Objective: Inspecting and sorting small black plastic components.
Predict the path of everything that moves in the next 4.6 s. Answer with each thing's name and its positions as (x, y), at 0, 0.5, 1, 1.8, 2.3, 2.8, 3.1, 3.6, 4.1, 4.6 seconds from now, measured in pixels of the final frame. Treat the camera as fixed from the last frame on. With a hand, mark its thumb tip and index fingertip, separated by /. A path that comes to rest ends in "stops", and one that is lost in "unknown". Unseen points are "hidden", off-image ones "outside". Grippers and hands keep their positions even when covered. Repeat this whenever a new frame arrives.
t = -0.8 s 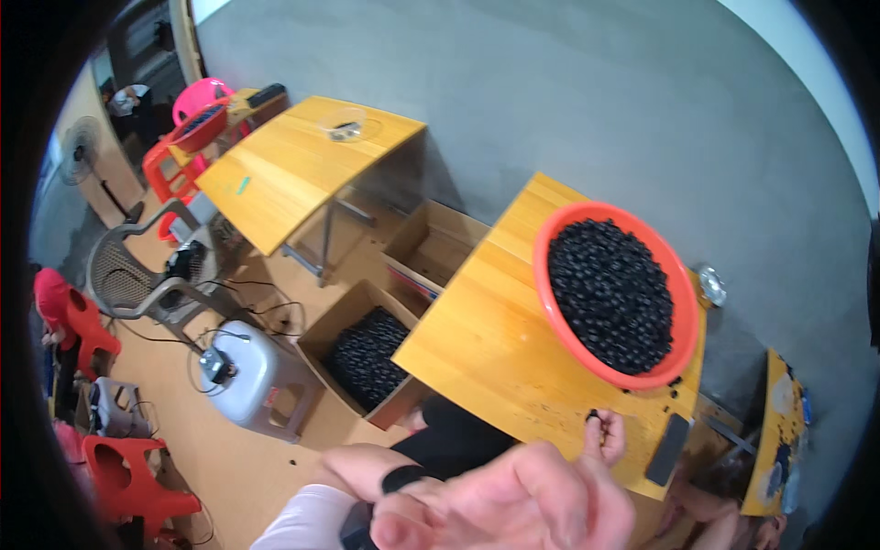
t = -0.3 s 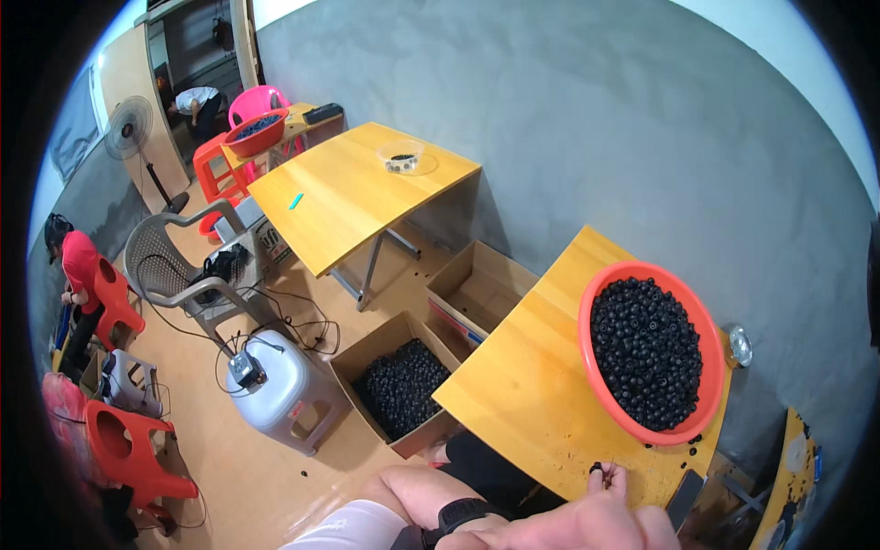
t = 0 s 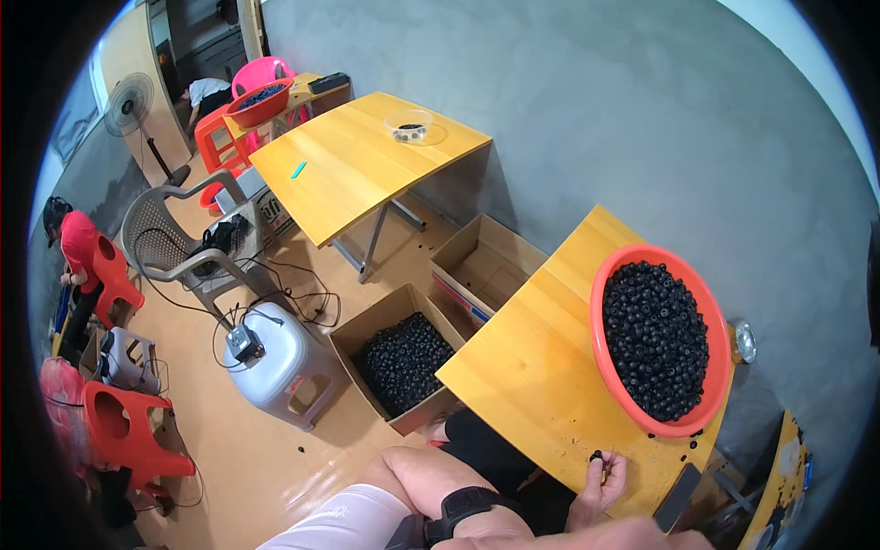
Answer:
small black plastic component: (597, 455) (585, 454) (581, 449) (592, 451) (608, 448) (622, 445) (620, 445) (614, 440) (614, 435) (613, 444)
small gold-handled trimming tool: (605, 473) (594, 472) (589, 467) (600, 469) (616, 464) (632, 460) (630, 460) (624, 455) (623, 450) (623, 459)
left hand: (405, 494)/(633, 476) (432, 471)/(627, 456) (448, 456)/(632, 439) (550, 443)/(710, 423) (575, 420)/(710, 399) (553, 364)/(609, 343) (562, 368)/(612, 355) (593, 386)/(612, 363) (630, 460)/(633, 461) (609, 452)/(604, 510)
right hand: (595, 463)/(594, 461) (584, 461)/(583, 463) (577, 455)/(578, 455) (590, 458)/(593, 456) (597, 457)/(599, 456) (623, 449)/(622, 447) (618, 450)/(620, 448) (612, 446)/(615, 445) (611, 441)/(615, 437) (612, 448)/(615, 447)

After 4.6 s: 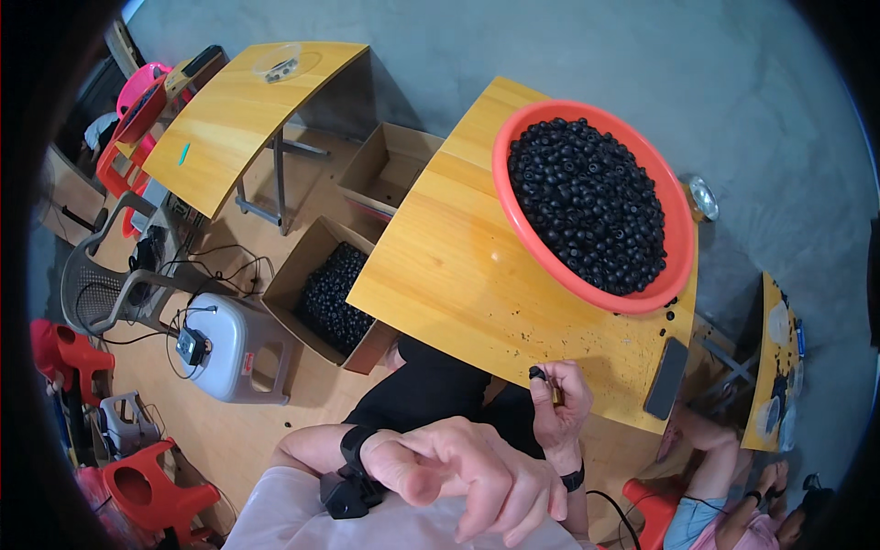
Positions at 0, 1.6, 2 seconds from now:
small black plastic component: (536, 373) (559, 427) (543, 461)
small gold-handled trimming tool: (555, 392) (582, 446) (571, 473)
right hand: (535, 378)/(541, 377) (561, 433)/(573, 430) (544, 474)/(556, 471)

